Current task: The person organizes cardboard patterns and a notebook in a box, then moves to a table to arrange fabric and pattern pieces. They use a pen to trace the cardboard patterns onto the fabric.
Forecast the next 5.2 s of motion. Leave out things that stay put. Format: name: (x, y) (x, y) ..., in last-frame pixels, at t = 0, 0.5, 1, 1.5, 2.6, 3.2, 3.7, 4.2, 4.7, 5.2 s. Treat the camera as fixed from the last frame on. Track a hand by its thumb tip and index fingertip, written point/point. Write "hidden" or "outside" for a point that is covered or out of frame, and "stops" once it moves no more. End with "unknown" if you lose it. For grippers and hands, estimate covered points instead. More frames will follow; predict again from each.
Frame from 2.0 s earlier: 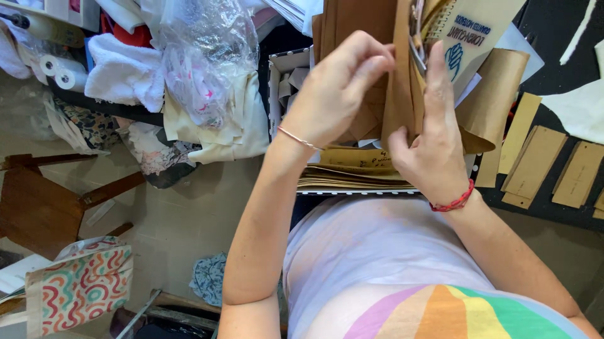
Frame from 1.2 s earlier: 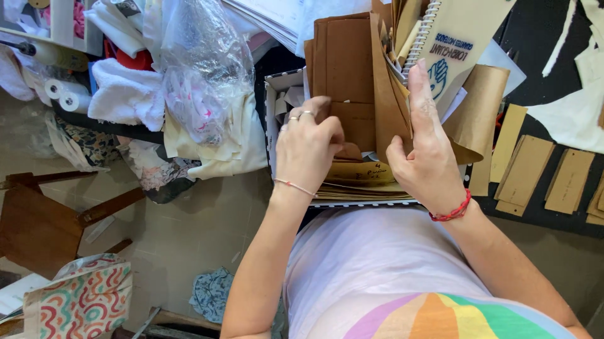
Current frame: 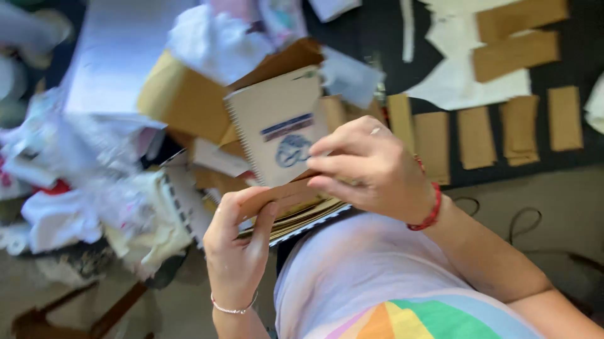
black-and-white patterned box: (260, 184) (260, 184) (270, 187) (263, 193) (257, 196) (256, 193) (261, 191) (260, 188) (258, 189) (267, 170)
spiral notebook with hand logo: (281, 127) (281, 127) (281, 127) (281, 127) (281, 127) (281, 127) (281, 127) (281, 127) (283, 130) (292, 103)
pair of brown cardboard strips: (278, 193) (577, 127) (565, 119) stops
translucent plastic case: (349, 77) (349, 77) (349, 77) (339, 81) (305, 203) (305, 203) (305, 203) (305, 203) (304, 207) (305, 187)
yellow cardboard strip: (401, 121) (401, 121) (401, 121) (401, 121) (396, 136) (382, 109) (296, 170) (296, 170) (312, 170) (316, 152)
long brown cardboard pattern: (370, 145) (370, 145) (370, 145) (370, 145) (370, 145) (370, 145) (370, 145) (395, 104) (246, 194) (235, 195)
left hand: (269, 204)/(268, 193) (493, 159)/(493, 122) (269, 243)/(225, 251) (233, 276)/(194, 287) (242, 241)/(245, 240) (237, 251)/(243, 232) (237, 243)/(238, 239) (239, 240)/(236, 242) (237, 252)/(226, 259) (164, 279)/(142, 280)
right hand: (310, 178)/(312, 165) (603, 113)/outside (454, 124)/(455, 96) (348, 108)/(355, 56) (388, 142)/(397, 97) (420, 83)/(449, 54) (375, 146)/(390, 114) (373, 136)/(413, 80) (319, 165)/(310, 135) (332, 193)/(328, 177)

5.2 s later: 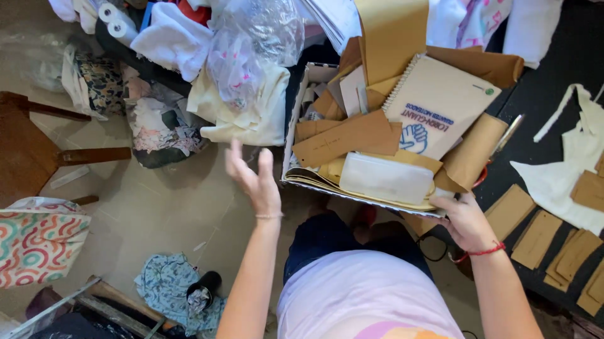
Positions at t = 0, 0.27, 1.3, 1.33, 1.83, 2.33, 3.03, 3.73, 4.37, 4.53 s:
black-and-white patterned box: (377, 141) (381, 146) (401, 198) (400, 205) (269, 273) (258, 191) (313, 101) hidden hidden hidden
spiral notebook with hand logo: (434, 108) (442, 108) (444, 149) (443, 153) (288, 237) (273, 170) (336, 77) hidden hidden hidden
translucent plastic case: (387, 179) (389, 177) (400, 230) (400, 237) (290, 294) (274, 213) hidden hidden hidden hidden
yellow cardboard strip: (415, 160) (417, 158) (429, 193) (432, 200) (307, 268) (288, 197) hidden hidden hidden hidden
long brown cardboard pattern: (344, 138) (348, 140) (383, 188) (383, 197) (255, 271) (248, 191) hidden hidden hidden hidden
clear plastic bag with printed fabric: (245, 52) (247, 37) (328, 160) (329, 165) (236, 268) (239, 192) hidden hidden hidden hidden
left hand: (265, 154)/(235, 141) (265, 78)/(259, 68) (299, 253)/(282, 214) (293, 266)/(276, 226) outside/(198, 301) (218, 220)/(209, 207) (276, 192)/(274, 185) (301, 279)/(308, 272) outside outside
right hand: (429, 198)/(430, 184) (429, 213)/(436, 186) (449, 265)/(444, 225) (450, 272)/(448, 234) (330, 302)/(330, 288) (300, 223)/(300, 212) (323, 111)/(328, 109) (299, 241)/(298, 228) (400, 296)/(398, 282) (419, 282)/(432, 262)

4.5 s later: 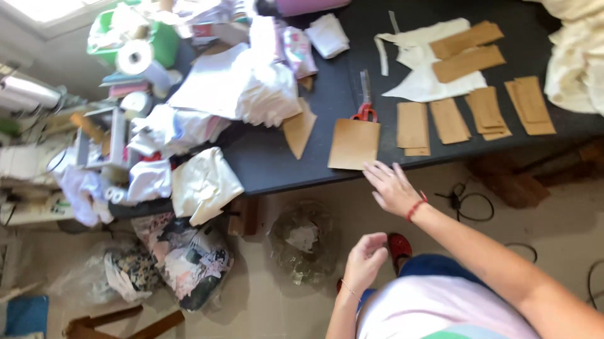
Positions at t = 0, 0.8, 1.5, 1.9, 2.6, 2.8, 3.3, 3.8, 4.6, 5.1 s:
square tan cardboard piece: (354, 144) (290, 138) stops
stack of cardboard patterns: (412, 127) (412, 127) (407, 130) (408, 135) (422, 130) (445, 116) (448, 119) (468, 112) (405, 121) (327, 130)
stack of cardboard patterns: (449, 121) (449, 121) (449, 121) (449, 121) (449, 121) (449, 121) (456, 129) (478, 119) (411, 126) (335, 131)
stack of cardboard patterns: (488, 113) (488, 113) (488, 113) (488, 113) (488, 113) (488, 113) (488, 113) (488, 107) (413, 126) hidden
stack of cardboard patterns: (468, 63) (468, 63) (454, 66) (457, 74) (469, 47) (473, 45) (521, 98) (532, 100) (423, 103) (338, 127)
stack of cardboard patterns: (466, 40) (466, 40) (466, 40) (466, 40) (461, 39) (470, 35) (521, 85) (529, 86) (415, 90) (320, 109)
left hand: (384, 252)/(386, 238) (309, 147)/(277, 150) (413, 98)/(400, 80) (424, 116)/(399, 89) (440, 97)/(427, 99) (453, 104)/(443, 94) (460, 107)/(445, 99) (489, 84)/(474, 96) (426, 90)/(413, 94) (336, 118)/(307, 104)
right hand: (377, 194)/(364, 172) (401, 128)/(391, 123) (466, 69)/(464, 53) (472, 71)/(468, 54) (479, 45)/(476, 24) (485, 40)/(488, 18) (518, 98)/(546, 82) (516, 93)/(530, 96) (430, 90)/(431, 82) (422, 71)/(415, 67)

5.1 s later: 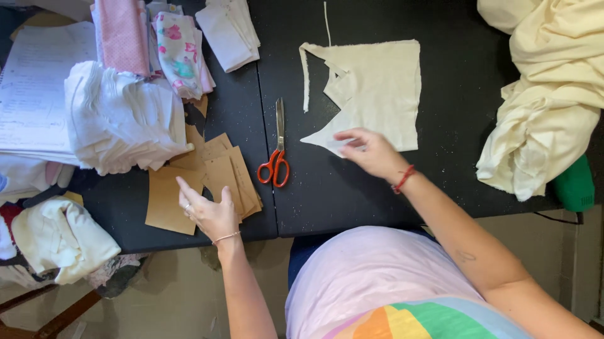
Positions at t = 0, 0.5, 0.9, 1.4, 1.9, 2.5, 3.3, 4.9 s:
white fabric scrap: (370, 94) (373, 101) (374, 99) (377, 88) (385, 134) (377, 120) stops
large crumpled cream fabric: (547, 89) (547, 89) (547, 89) (547, 89) (547, 89) (547, 89) (547, 89) (572, 48)
left hand: (231, 187)/(185, 175) (317, 50)/(308, 40) (327, 54)/(319, 45) (340, 75)/(335, 75) (355, 218)/(349, 219) (334, 138)/(332, 133) (387, 172)/(371, 134) (380, 186)/(382, 165)
right hand: (341, 149)/(335, 136) (407, 56)/(409, 44) (408, 53)/(411, 44) (424, 67)/(429, 60) (457, 211)/(448, 202) (417, 133)/(415, 118) (413, 147)/(412, 137) (535, 69)/(540, 58)

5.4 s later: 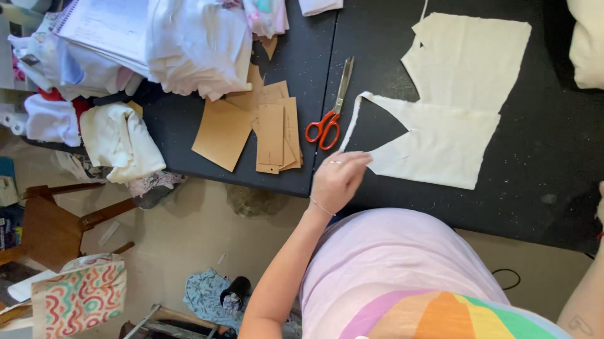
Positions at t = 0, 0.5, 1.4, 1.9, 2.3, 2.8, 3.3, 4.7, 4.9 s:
labeled rectangular cardboard pattern: (270, 134) (261, 129) (455, 172) (441, 142) (438, 143) (440, 143) stops
blue pen with white cap: outside (573, 141) (507, 166) (465, 140) (461, 137) (463, 136) (466, 135) (584, 150) (561, 161)
left hand: (361, 165)/(371, 161) (274, 147)/(237, 127) (442, 149)/(446, 155) (388, 147)/(399, 143) (409, 164)/(418, 148) (412, 155)/(423, 139) (417, 151)/(428, 129) (388, 99)/(380, 90) (387, 101)/(382, 94)

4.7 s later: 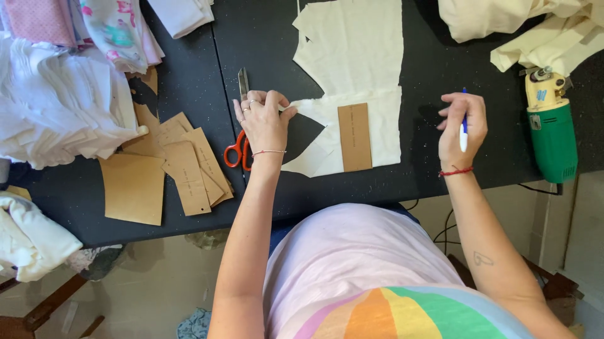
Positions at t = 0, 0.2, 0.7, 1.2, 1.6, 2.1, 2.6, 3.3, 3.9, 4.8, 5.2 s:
blue pen with white cap: (463, 122) (448, 139) (368, 154) (374, 149) (398, 145) (397, 146) (397, 146) (397, 147) (398, 146) (355, 131) (373, 111)
left hand: (293, 109)/(281, 104) (292, 111)/(284, 107) (352, 114)/(343, 111) (275, 108)/(282, 87) (330, 158)/(332, 144) (329, 163)/(335, 145) (328, 164)/(334, 147) (329, 164)/(336, 148) (349, 149)/(352, 143) (373, 173)/(374, 156) (368, 166)/(371, 152)
right hand: (460, 96)/(446, 102) (440, 110)/(423, 115) (357, 163)/(354, 141) (361, 160)/(359, 134) (371, 149)/(372, 133) (371, 150)/(368, 134) (372, 150)/(369, 132) (372, 150)/(368, 135) (371, 148)/(369, 135) (343, 151)/(340, 145) (344, 118)/(336, 115)

